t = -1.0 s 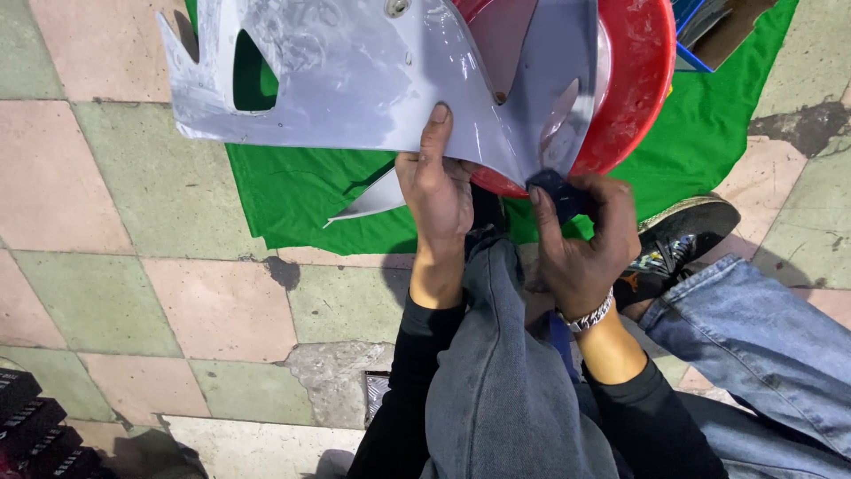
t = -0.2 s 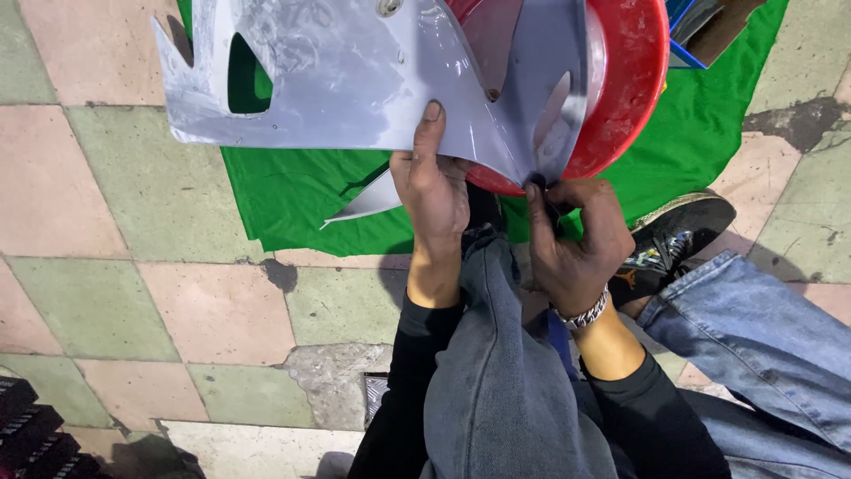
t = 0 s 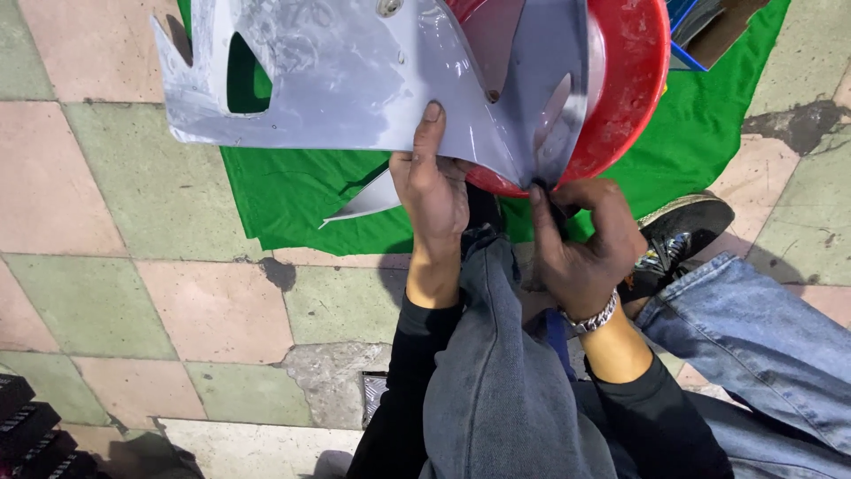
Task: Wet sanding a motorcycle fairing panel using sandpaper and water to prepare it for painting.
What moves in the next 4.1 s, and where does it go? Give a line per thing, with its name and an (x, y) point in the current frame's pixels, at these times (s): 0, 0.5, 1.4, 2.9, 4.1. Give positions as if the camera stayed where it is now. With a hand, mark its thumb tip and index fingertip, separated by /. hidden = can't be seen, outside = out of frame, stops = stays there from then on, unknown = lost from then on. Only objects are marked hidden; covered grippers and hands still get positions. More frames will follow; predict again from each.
dark piece of sandpaper: (544, 190) (547, 202) hidden (516, 171) (517, 175)
left hand: (437, 111)/(448, 114) (437, 108)/(451, 112) (432, 104)/(459, 121) (427, 98)/(448, 105) (425, 96)/(437, 98)
right hand: (535, 186)/(553, 198) (539, 200)/(553, 213) (558, 90)/(569, 104) (494, 249)/(486, 191) (494, 263)/(493, 194)

